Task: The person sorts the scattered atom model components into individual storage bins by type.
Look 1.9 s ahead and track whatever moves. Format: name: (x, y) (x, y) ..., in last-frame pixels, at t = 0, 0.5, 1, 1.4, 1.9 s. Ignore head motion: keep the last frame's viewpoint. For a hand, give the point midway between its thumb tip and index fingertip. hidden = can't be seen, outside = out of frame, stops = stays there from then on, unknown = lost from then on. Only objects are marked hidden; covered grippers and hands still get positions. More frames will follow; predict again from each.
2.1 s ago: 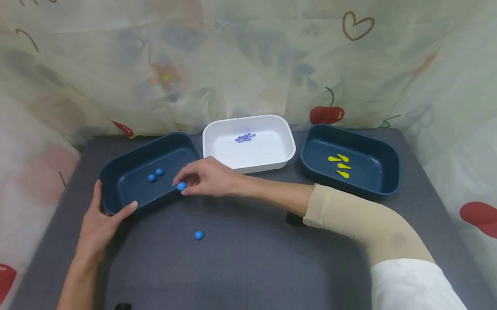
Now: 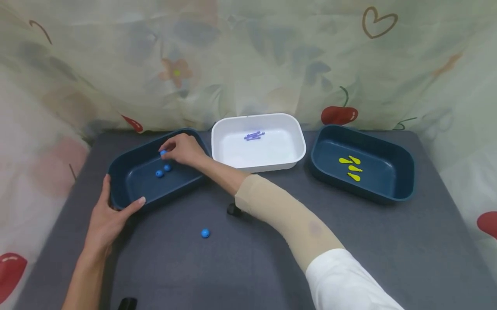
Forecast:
blue atom model ball: (163, 153) (169, 156) (171, 160) stops

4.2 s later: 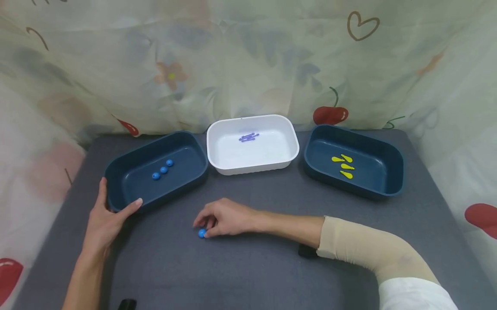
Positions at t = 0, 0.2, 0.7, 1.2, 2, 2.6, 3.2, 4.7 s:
blue atom model ball: (202, 233) (202, 234) (203, 237) (205, 234) (189, 206) (172, 179) (167, 163) (163, 171)
right hand: (201, 229) (203, 232) (203, 236) (205, 234) (188, 208) (171, 181) (167, 165) (165, 171)

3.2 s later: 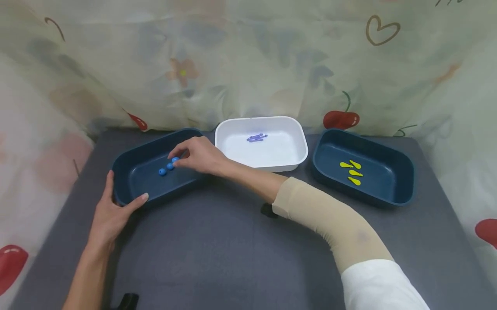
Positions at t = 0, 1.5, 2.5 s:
blue atom model ball: (175, 160) (170, 168) (169, 168)

